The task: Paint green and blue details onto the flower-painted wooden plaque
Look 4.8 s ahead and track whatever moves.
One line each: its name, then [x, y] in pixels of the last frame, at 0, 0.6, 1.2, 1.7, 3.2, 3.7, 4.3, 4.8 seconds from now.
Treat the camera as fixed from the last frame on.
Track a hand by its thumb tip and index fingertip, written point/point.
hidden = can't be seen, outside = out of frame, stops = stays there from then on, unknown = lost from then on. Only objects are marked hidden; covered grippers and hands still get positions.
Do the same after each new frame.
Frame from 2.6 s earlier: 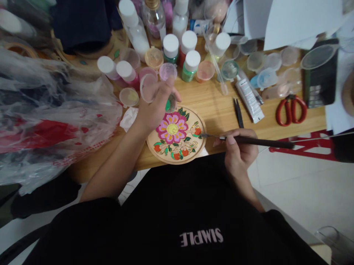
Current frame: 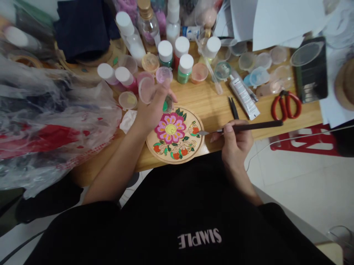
right hand: [226, 125]/[228, 128] [224, 118]/[227, 125] [224, 118]/[225, 125] [224, 119]/[227, 126] [225, 123]/[226, 128] [227, 123]/[227, 128] [226, 127]/[226, 130] [227, 128]/[225, 131]

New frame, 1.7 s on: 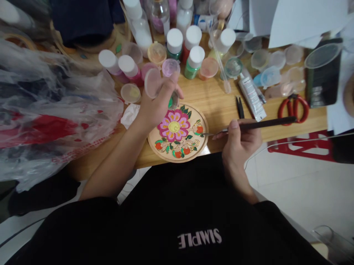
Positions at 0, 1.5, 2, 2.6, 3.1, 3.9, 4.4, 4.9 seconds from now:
palette knife with dark handle: [248, 126] [252, 130] [253, 130] [253, 134] [254, 134] [262, 113] [208, 120] [212, 119]
left hand: [178, 69]/[181, 100] [181, 67]/[181, 101] [184, 67]/[181, 102] [181, 66]/[180, 102] [182, 65]/[180, 102] [169, 56]/[180, 101] [148, 57]/[175, 104] [154, 54]/[177, 105]
right hand: [232, 120]/[233, 127] [233, 124]/[232, 129] [235, 124]/[234, 130] [234, 128]/[232, 131] [234, 129]/[232, 132] [226, 108]/[228, 104] [189, 119]/[182, 116] [193, 119]/[186, 114]

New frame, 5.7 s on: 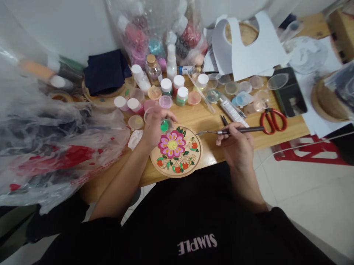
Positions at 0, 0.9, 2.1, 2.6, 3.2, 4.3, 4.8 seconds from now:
palette knife with dark handle: [230, 132] [242, 141] [216, 174] [225, 150] [224, 130] [224, 135] [223, 135]
left hand: [153, 102]/[174, 124] [151, 95]/[167, 122] [146, 88]/[172, 112] [147, 91]/[173, 118] [147, 91]/[171, 119] [151, 98]/[172, 121] [152, 96]/[174, 121]
right hand: [229, 125]/[227, 130] [244, 136]/[235, 138] [220, 170]/[210, 171] [228, 145]/[222, 145] [233, 126]/[223, 127] [232, 129]/[219, 131] [230, 128]/[218, 132]

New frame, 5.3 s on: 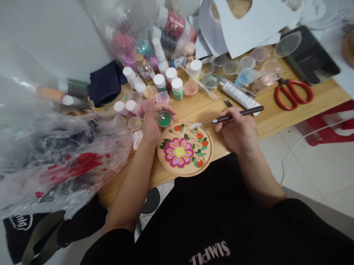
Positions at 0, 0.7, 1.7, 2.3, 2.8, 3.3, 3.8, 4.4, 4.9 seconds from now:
palette knife with dark handle: [228, 118] [236, 116] [223, 124] [220, 127] [222, 124] [224, 125] [214, 123] [204, 91] [187, 108]
right hand: [233, 107]/[222, 116] [251, 106]/[231, 114] [236, 107]/[221, 121] [233, 112]/[218, 125] [234, 107]/[220, 122] [236, 109]/[220, 124] [224, 108]/[209, 122] [200, 68]/[198, 91] [177, 117]/[171, 118]

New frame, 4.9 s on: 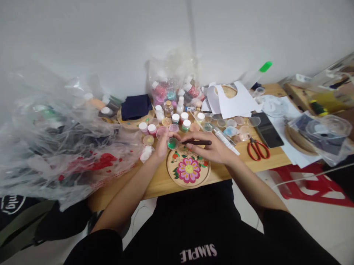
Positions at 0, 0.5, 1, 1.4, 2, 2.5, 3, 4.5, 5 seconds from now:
palette knife with dark handle: [192, 142] [195, 143] [195, 136] [192, 136] [192, 140] [194, 140] [198, 133] [209, 126] [207, 128]
left hand: [167, 122]/[177, 140] [172, 125]/[178, 143] [174, 127]/[177, 142] [173, 125]/[178, 141] [174, 125]/[179, 140] [174, 126]/[180, 140] [176, 125]/[180, 139] [176, 148]/[165, 138] [176, 144]/[161, 134]
right hand: [186, 146]/[181, 145] [189, 147]/[183, 146] [186, 141]/[183, 141] [184, 142]/[179, 141] [185, 145]/[178, 144] [187, 146]/[179, 143] [191, 134]/[190, 133] [211, 123]/[206, 125] [209, 125]/[205, 127]

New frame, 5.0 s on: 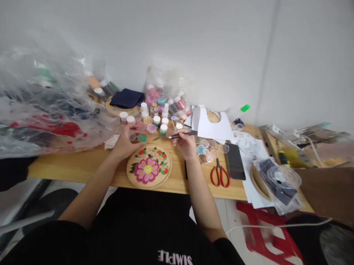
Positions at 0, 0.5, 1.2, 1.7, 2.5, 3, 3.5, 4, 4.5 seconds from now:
left hand: [147, 143]/[138, 128] [145, 143]/[134, 123] [136, 139]/[136, 125] [139, 137]/[138, 128] [125, 125]/[113, 117] [114, 121]/[101, 105] [113, 161]/[116, 150] [94, 186]/[114, 161] [89, 189]/[111, 167]

